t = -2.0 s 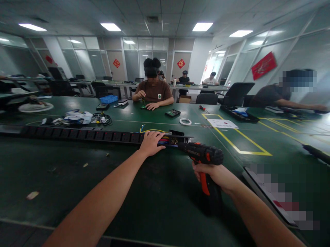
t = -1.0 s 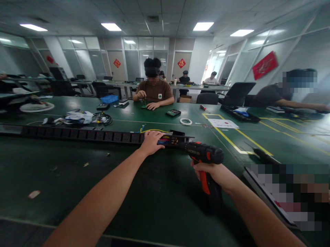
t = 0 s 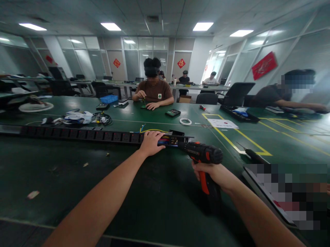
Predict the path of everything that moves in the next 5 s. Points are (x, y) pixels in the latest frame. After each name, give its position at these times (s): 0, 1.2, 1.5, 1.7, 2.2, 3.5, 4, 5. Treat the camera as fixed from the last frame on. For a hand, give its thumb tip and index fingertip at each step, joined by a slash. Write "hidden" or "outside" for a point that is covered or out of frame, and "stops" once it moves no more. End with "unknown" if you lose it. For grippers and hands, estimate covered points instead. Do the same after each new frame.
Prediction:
right hand: (193, 168)/(195, 170) (193, 168)/(196, 171) (193, 168)/(192, 168) (191, 167)/(188, 165) (191, 166)/(192, 169) (192, 169)/(194, 169) stops

